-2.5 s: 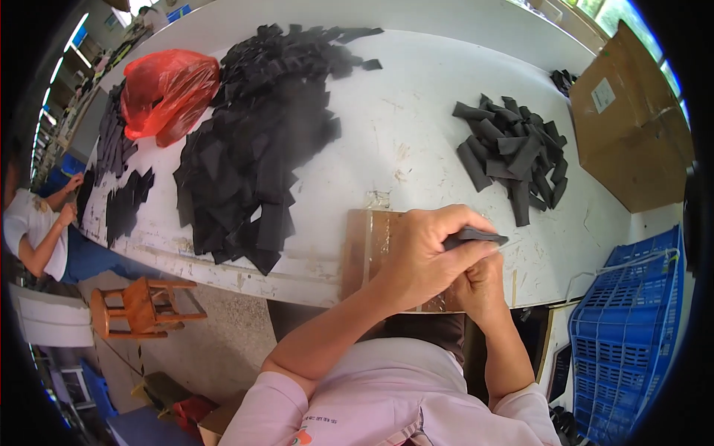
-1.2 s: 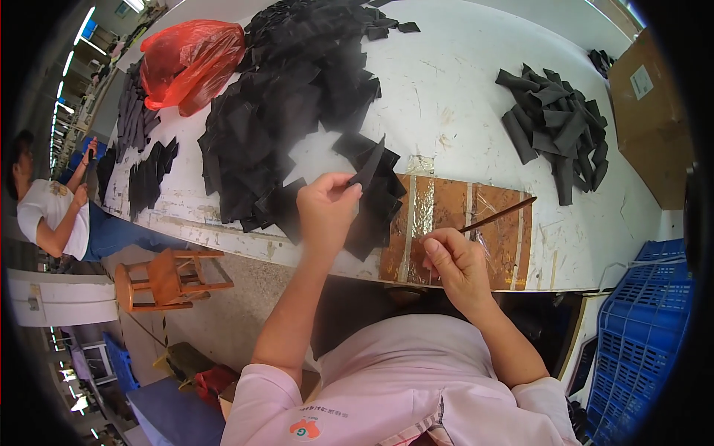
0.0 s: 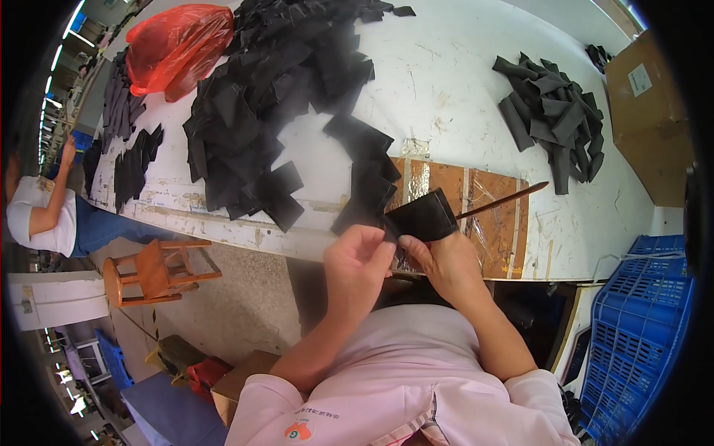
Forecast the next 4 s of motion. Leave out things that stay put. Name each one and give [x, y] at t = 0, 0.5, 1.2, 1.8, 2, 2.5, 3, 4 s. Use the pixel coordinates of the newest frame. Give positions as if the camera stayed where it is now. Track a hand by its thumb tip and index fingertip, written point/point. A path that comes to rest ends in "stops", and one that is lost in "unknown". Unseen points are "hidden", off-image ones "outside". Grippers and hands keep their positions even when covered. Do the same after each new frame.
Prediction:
black fabric sleeve: [422, 219] [400, 209] [429, 265] [527, 242] [538, 216] [481, 202] [477, 210] [502, 209]
left hand: [390, 243]/[391, 239] [393, 237]/[390, 226] [416, 275]/[427, 240] [522, 237]/[528, 198] [501, 175]/[541, 148] [477, 207]/[472, 172] [477, 197]/[465, 150] [522, 209]/[525, 193]
right hand: [413, 257]/[426, 248] [417, 242]/[416, 231] [431, 232]/[428, 241] [548, 214]/[539, 227] [569, 167]/[554, 194] [487, 190]/[479, 209] [480, 188]/[471, 205] [471, 218]/[481, 215]

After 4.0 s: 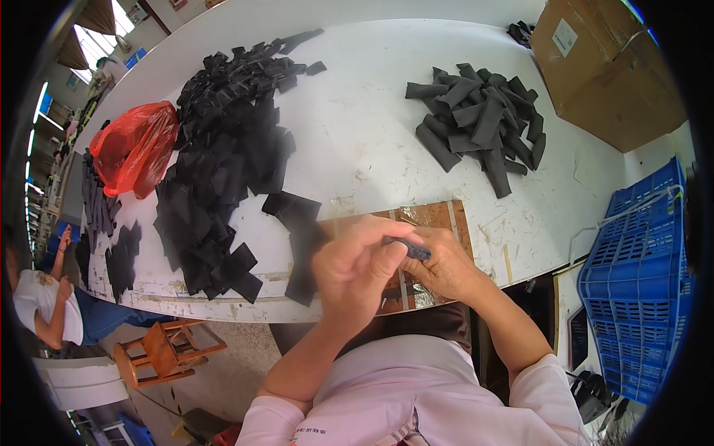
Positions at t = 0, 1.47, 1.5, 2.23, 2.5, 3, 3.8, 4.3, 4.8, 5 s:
black fabric sleeve: hidden [331, 271] [332, 271] [334, 283] [325, 275] [328, 290] [382, 295] [397, 235] [388, 245] [410, 252]
left hand: [410, 251]/[409, 235] [312, 307]/[300, 284] [314, 307]/[304, 284] [332, 290]/[328, 286] [320, 285]/[316, 278] [321, 291]/[316, 278] [352, 278]/[362, 250] [356, 231]/[377, 204] [366, 248]/[376, 229] [389, 259]/[389, 226]
right hand: [391, 260]/[404, 253] [334, 255]/[323, 257] [335, 256]/[325, 258] [339, 298]/[347, 287] [342, 284]/[335, 277] [337, 285]/[343, 295] [402, 246]/[408, 268] [398, 213]/[401, 236] [392, 217]/[396, 241] [397, 226]/[396, 244]

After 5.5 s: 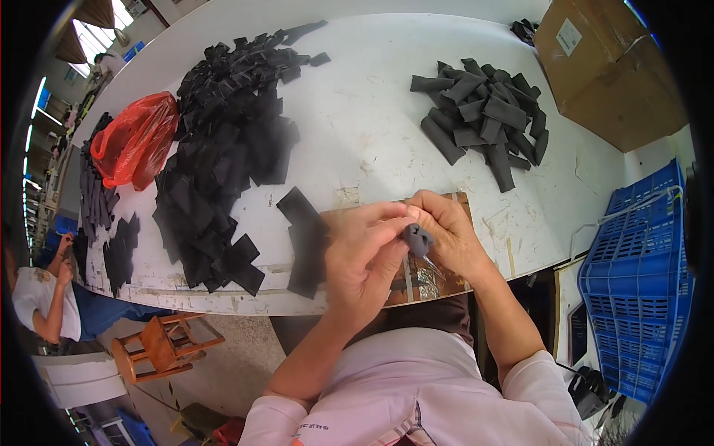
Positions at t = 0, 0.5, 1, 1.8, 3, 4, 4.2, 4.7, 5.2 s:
black fabric sleeve: [416, 239] [386, 229] [393, 235] [410, 235] [399, 228] hidden hidden hidden hidden
black fabric sleeve: [299, 210] [299, 210] [299, 210] [299, 210] [299, 210] [349, 247] [351, 251] [336, 254] [318, 240]
left hand: [396, 236]/[394, 219] [396, 229]/[396, 217] [411, 241]/[411, 225] [420, 240]/[419, 234] [341, 209]/[350, 205] [300, 261]/[287, 246] [327, 276]/[318, 258] [328, 274]/[324, 268] [321, 267]/[314, 259]
right hand: [407, 217]/[404, 229] [395, 247]/[419, 240] [400, 254]/[414, 246] [401, 251]/[405, 244] [404, 251]/[428, 250] [338, 255]/[340, 247] [353, 264]/[349, 247] [340, 285]/[340, 262] [354, 263]/[356, 254]

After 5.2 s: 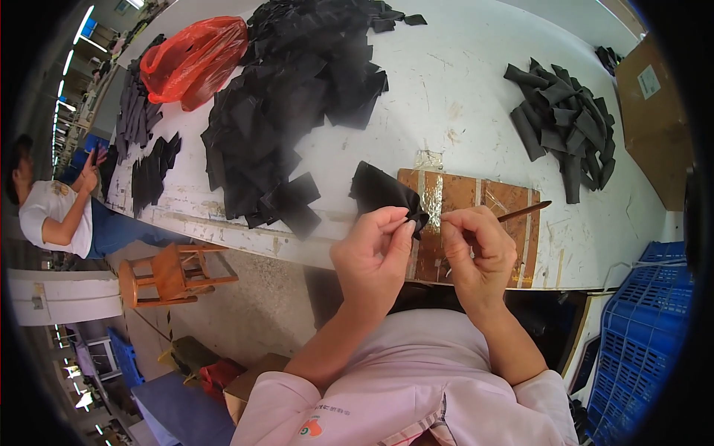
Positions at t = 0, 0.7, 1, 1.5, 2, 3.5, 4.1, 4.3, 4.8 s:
black fabric sleeve: [390, 196] [421, 246] [417, 239] [420, 237] [403, 210] [500, 292] [515, 256] [483, 228] [475, 212]
left hand: [407, 224]/[402, 213] [412, 241]/[405, 226] [410, 237]/[405, 228] [416, 249]/[411, 245] [402, 245]/[393, 233] [527, 265]/[547, 164] [509, 238]/[518, 183] [482, 217]/[486, 182] [485, 204]/[483, 196]
right hand: [446, 227]/[450, 219] [428, 239]/[431, 237] [427, 238]/[432, 233] [408, 265]/[429, 234] [425, 245]/[430, 238] [594, 261]/[568, 264] [528, 202]/[519, 223] [503, 202]/[498, 223] [483, 244]/[507, 220]

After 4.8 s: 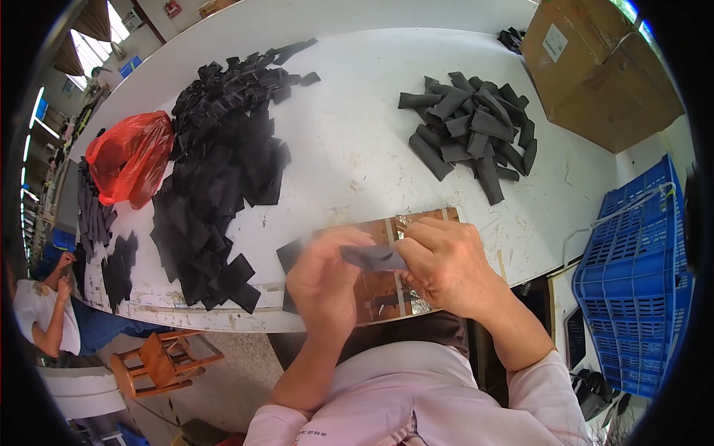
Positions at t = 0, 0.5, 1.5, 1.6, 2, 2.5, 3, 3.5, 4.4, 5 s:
thin brown wooden stick: hidden hidden hidden hidden [387, 257] [402, 250] [413, 243] [415, 240] [418, 241] [404, 251]
black fabric sleeve: [374, 258] [408, 246] [376, 250] [381, 255] [452, 187] hidden hidden hidden hidden hidden
black fabric sleeve: hidden hidden hidden hidden hidden [270, 233] [317, 242] [321, 254] [319, 258] [319, 276]
black fabric sleeve: hidden hidden hidden hidden hidden [283, 261] [286, 245] stops
left hand: [359, 257]/[358, 249] [414, 256]/[411, 248] [340, 250]/[355, 236] [341, 250]/[356, 238] [312, 241]/[307, 229] [261, 226]/[258, 226] [281, 279]/[275, 253] [308, 291]/[301, 275] [309, 296]/[303, 281] [317, 288]/[314, 287]
right hand: [384, 285]/[402, 257] [390, 268]/[396, 259] [392, 273]/[413, 264] [381, 273]/[403, 267] [418, 235]/[432, 248] [346, 296]/[354, 282] [331, 230]/[322, 238] [334, 239]/[326, 249] [333, 244]/[325, 251] [331, 294]/[334, 284]

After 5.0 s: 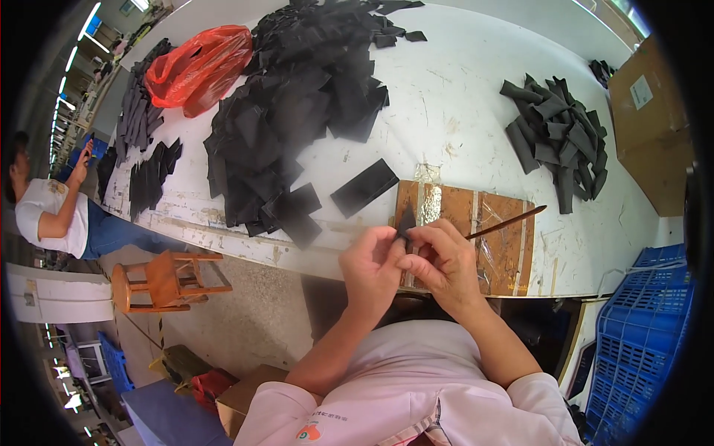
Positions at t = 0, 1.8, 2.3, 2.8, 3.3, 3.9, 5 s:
black fabric sleeve: [406, 226] [455, 256] [512, 209] [514, 192] [524, 204] [546, 217] [515, 223]
left hand: [399, 239]/[396, 237] [435, 254]/[432, 248] [484, 204]/[507, 172] [490, 170]/[508, 154] [505, 201]/[507, 192] [530, 199]/[552, 166] [512, 217]/[511, 214]
right hand: [416, 248]/[422, 239] [468, 260]/[473, 264] [537, 191]/[529, 219] [530, 180]/[527, 205] [539, 187]/[530, 206] [558, 182]/[545, 198] [512, 240]/[516, 217]

